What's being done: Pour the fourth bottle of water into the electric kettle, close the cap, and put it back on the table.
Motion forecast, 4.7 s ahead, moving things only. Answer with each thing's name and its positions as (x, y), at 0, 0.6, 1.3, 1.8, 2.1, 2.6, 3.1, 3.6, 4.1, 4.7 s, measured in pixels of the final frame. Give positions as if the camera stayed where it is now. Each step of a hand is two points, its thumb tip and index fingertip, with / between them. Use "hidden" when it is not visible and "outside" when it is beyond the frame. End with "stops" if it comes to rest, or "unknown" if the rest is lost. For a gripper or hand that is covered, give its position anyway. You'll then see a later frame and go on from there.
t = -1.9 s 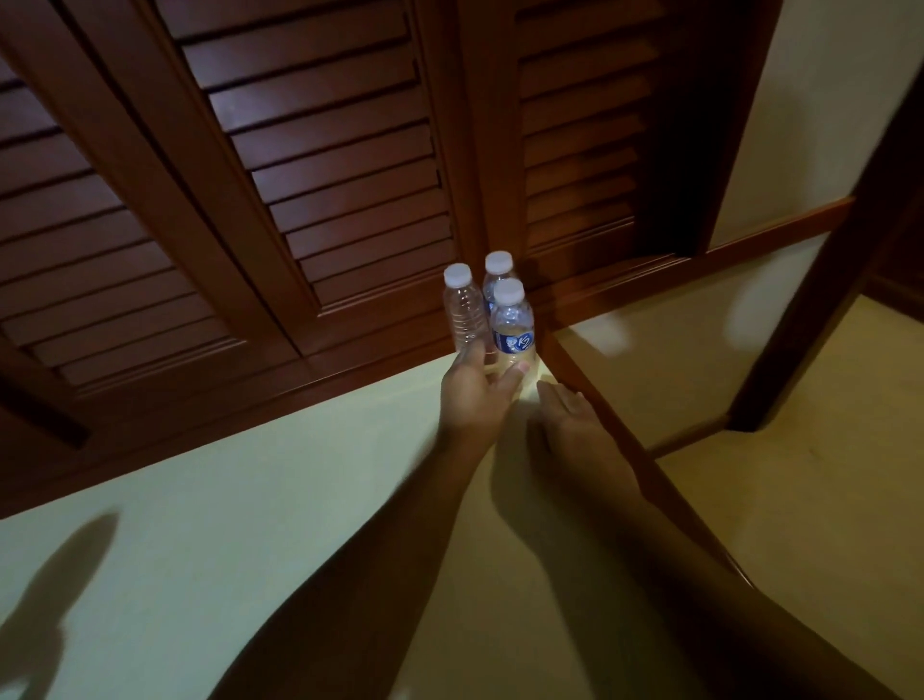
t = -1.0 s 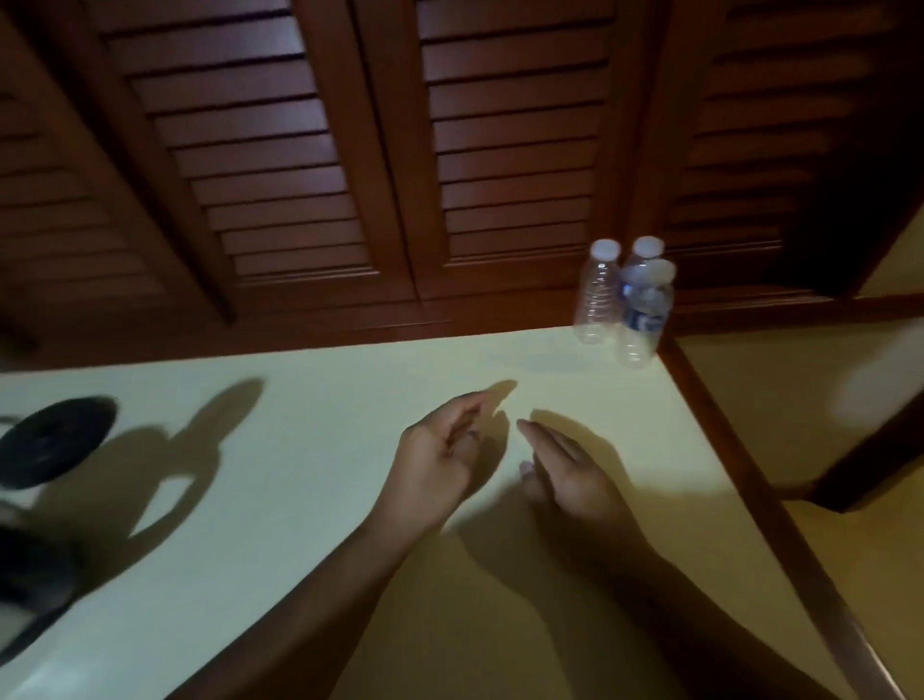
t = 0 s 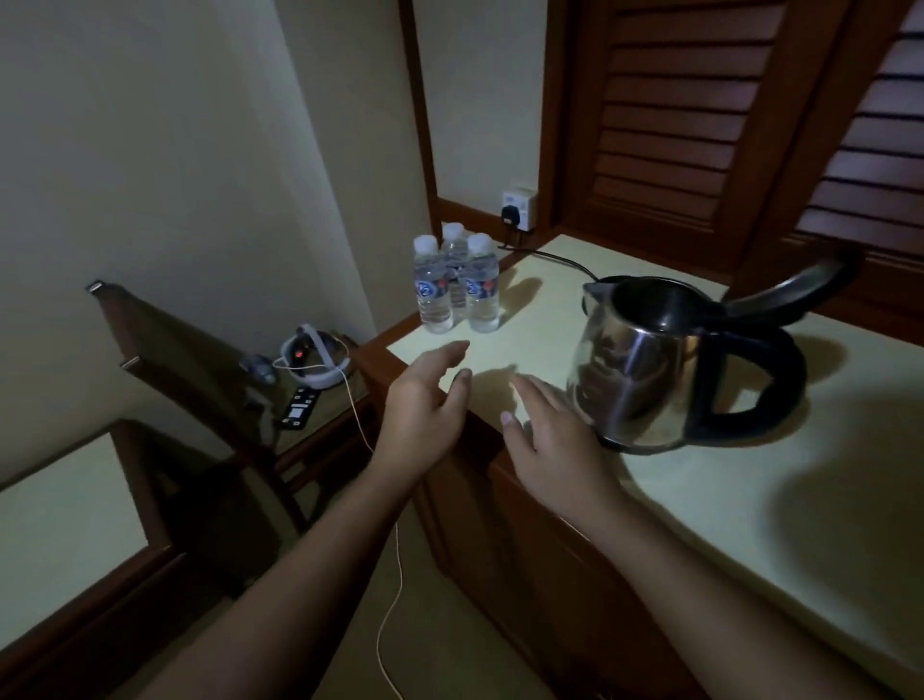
small clear water bottle with blue label: (432, 286) (433, 280) (478, 342) (562, 401) (580, 430) (591, 402) (561, 352) (577, 285) (595, 256) (614, 241)
white bottle cap: (424, 244) (427, 244) (491, 298) (592, 331) (619, 363) (688, 423) (671, 471) stops
left hand: (464, 373)/(464, 343) (448, 302)/(422, 267) (485, 370)/(473, 315) (555, 430)/(579, 375) (569, 455)/(608, 410) (587, 435)/(615, 379) (563, 378)/(583, 319) (566, 305)/(596, 237) (553, 269)/(616, 218) (554, 266)/(635, 228)
right hand: (508, 415)/(515, 375) (472, 398)/(494, 362) (479, 314)/(501, 267) (556, 325)/(576, 335) (628, 368)/(582, 338) (694, 429)/(689, 426) (663, 491)/(670, 478) (650, 476)/(730, 451) (651, 473)/(728, 446) (652, 475)/(727, 444)

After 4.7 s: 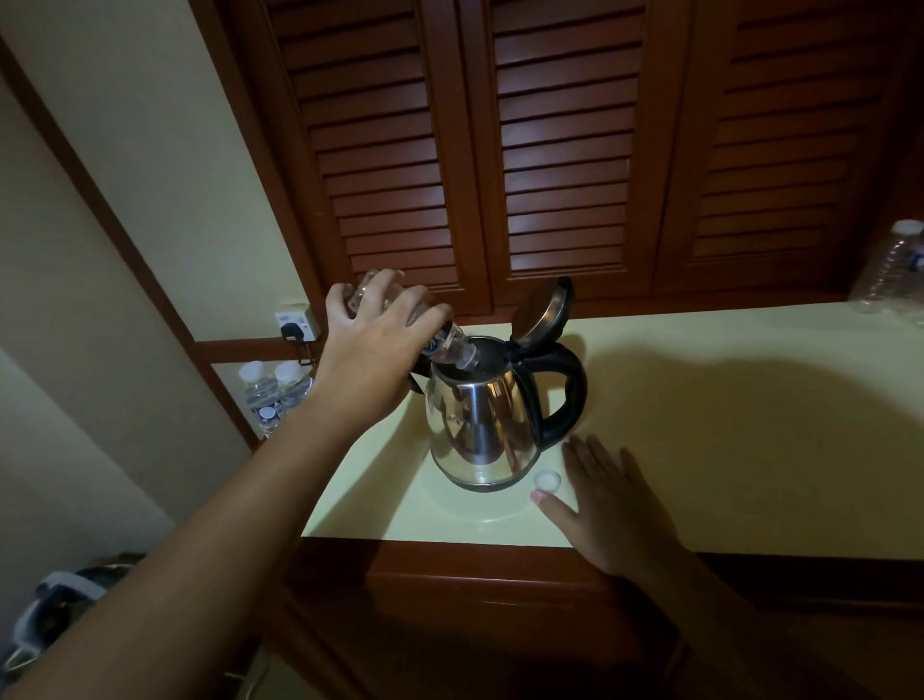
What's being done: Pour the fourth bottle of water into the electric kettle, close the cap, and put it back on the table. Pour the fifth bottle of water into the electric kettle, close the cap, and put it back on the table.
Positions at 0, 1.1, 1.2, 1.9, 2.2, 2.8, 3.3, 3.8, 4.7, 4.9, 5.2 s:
small clear water bottle with blue label: (416, 325) (410, 347) (417, 373) (529, 506) (610, 492) (870, 375) outside (893, 297) (899, 284) stops
white bottle cap: (547, 481) (557, 477) (561, 471) (593, 477) (689, 444) (897, 322) outside outside outside outside hidden
left hand: (379, 364)/(429, 310) (416, 359)/(404, 306) (425, 387)/(406, 344) (525, 512)/(527, 479) (609, 473)/(608, 480) outside/(901, 345) outside outside/(900, 274) (846, 348)/(829, 321) (766, 386)/(743, 356) (628, 482)/(614, 439)
right hand: (539, 490)/(566, 435) (552, 491)/(555, 469) (557, 484)/(553, 461) (595, 489)/(579, 458) (692, 467)/(671, 428) outside outside outside (900, 353)/(880, 324) (814, 386)/(785, 349) (689, 470)/(652, 423)

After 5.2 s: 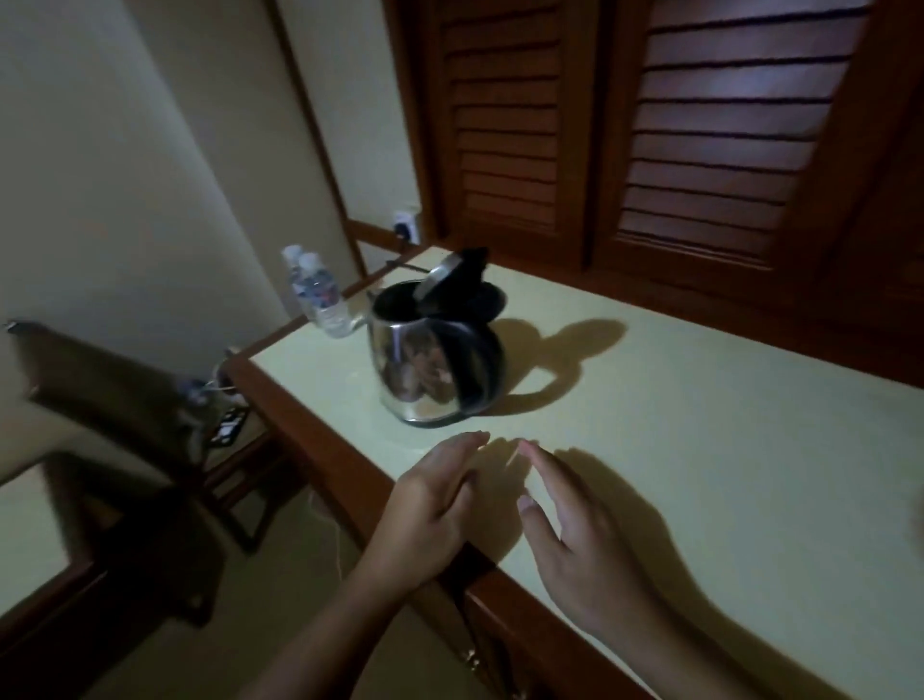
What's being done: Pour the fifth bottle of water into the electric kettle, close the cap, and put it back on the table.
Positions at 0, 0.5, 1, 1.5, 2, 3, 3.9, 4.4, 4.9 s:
small clear water bottle with blue label: (325, 296) (325, 296) (319, 295) (327, 296) (328, 367) (359, 413) (340, 341) (360, 285) (386, 279)
white bottle cap: (309, 261) (309, 261) (306, 262) (313, 264) (320, 328) (321, 354) (433, 443) (445, 444) (445, 444)
left hand: (468, 477)/(487, 434) (283, 406)/(294, 376) (306, 310)/(289, 300) (324, 306)/(303, 303) (302, 388)/(300, 345) (338, 432)/(357, 383) (305, 355)/(315, 309) (323, 304)/(339, 253) (346, 283)/(371, 249)
right hand: (520, 499)/(518, 438) (294, 427)/(321, 392) (293, 407)/(330, 372) (295, 405)/(330, 370) (266, 330)/(296, 298) (300, 353)/(318, 334) (427, 453)/(431, 463) (419, 449)/(494, 429) (419, 448)/(490, 428)

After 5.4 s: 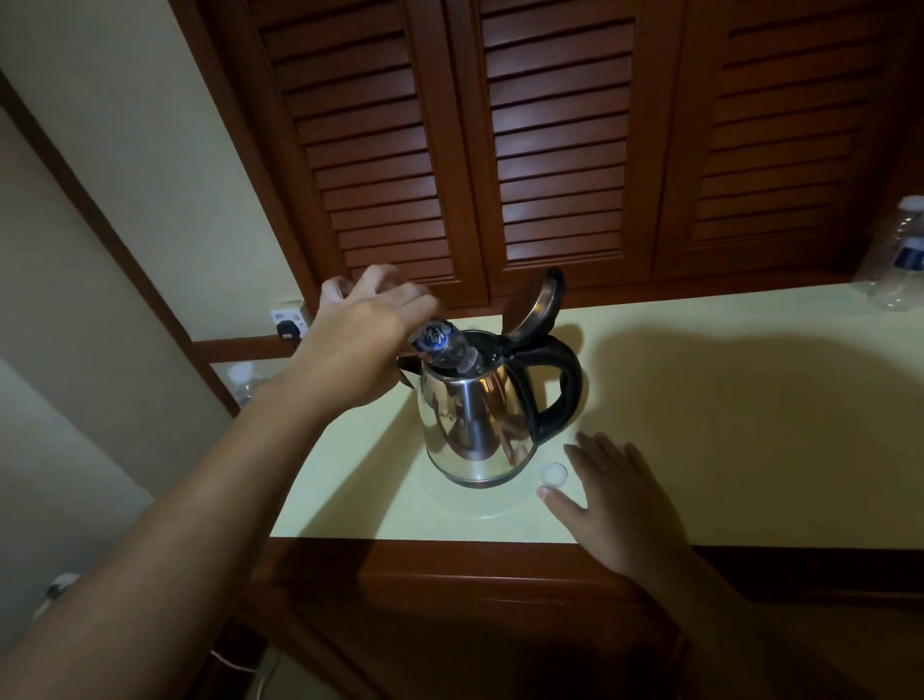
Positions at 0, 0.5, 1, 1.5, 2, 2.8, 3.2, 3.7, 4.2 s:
small clear water bottle with blue label: (426, 335) (420, 329) (421, 362) (502, 501) (579, 526) (869, 370) outside outside outside
white bottle cap: (553, 473) (553, 473) (563, 465) (574, 482) (660, 492) outside outside outside outside
left hand: (393, 345)/(429, 310) (369, 343)/(421, 303) (409, 370)/(410, 334) (492, 506)/(492, 471) (570, 505)/(578, 527) (881, 378)/(861, 354) outside outside outside
right hand: (546, 489)/(569, 452) (552, 488)/(559, 467) (562, 482)/(569, 480) (569, 509)/(567, 470) (663, 509)/(649, 475) outside outside outside outside

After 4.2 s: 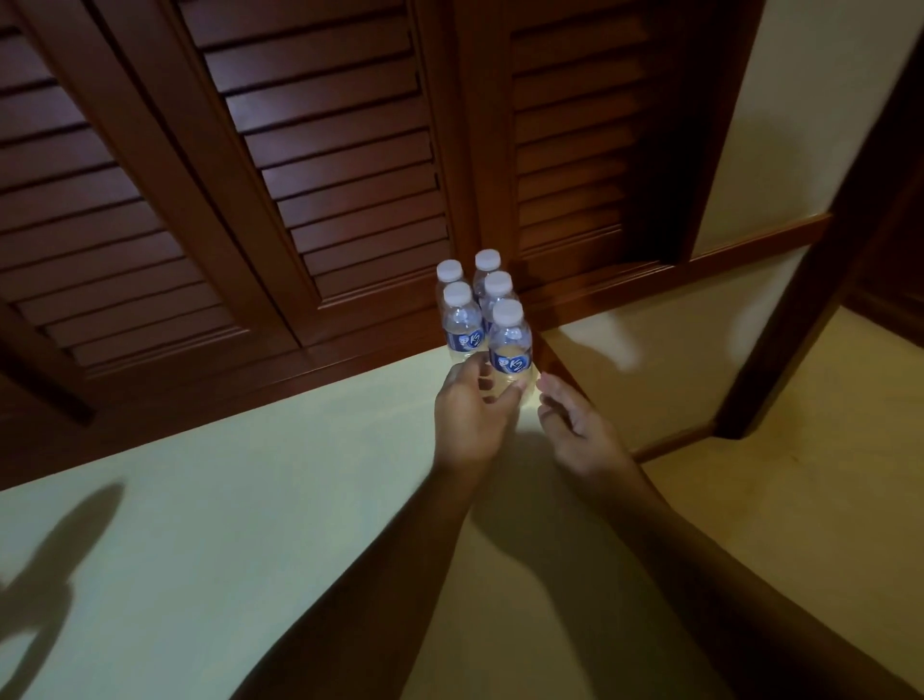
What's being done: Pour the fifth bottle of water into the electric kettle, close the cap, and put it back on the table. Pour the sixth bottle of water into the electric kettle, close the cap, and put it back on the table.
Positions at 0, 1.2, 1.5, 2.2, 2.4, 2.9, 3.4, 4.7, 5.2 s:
left hand: (519, 378)/(489, 354) outside outside outside outside outside outside outside outside
right hand: (543, 409)/(541, 378) outside outside outside outside outside unknown

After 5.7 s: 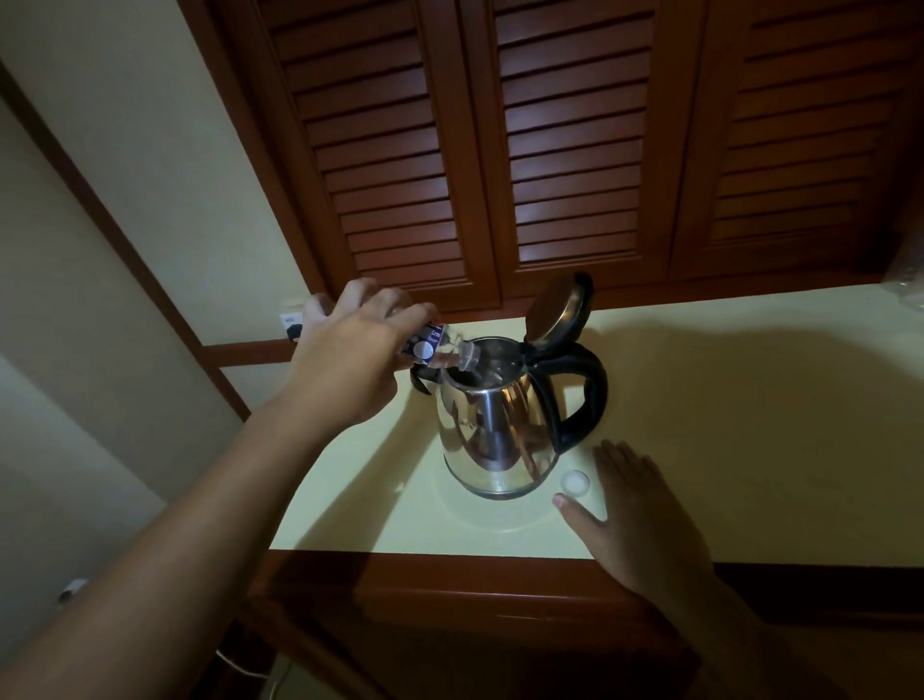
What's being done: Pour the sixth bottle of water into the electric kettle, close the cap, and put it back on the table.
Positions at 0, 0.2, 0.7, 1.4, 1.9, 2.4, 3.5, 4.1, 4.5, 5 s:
small clear water bottle with blue label: (413, 343) (421, 336) (425, 323) (424, 342) (469, 488) (496, 533) (736, 430) outside outside outside
white bottle cap: (575, 482) (575, 482) (575, 482) (576, 484) (566, 472) (566, 487) hidden hidden outside outside
left hand: (390, 357)/(429, 301) (383, 354)/(430, 298) (385, 358)/(440, 299) (409, 365)/(431, 300) (470, 501)/(466, 457) (493, 527)/(504, 497) (757, 451)/(728, 398) outside outside outside
right hand: (563, 503)/(602, 456) (563, 505)/(602, 460) (568, 502)/(590, 462) (577, 496)/(575, 487) (563, 491)/(560, 461) (576, 502)/(553, 463) (755, 363)/(790, 423) outside outside outside

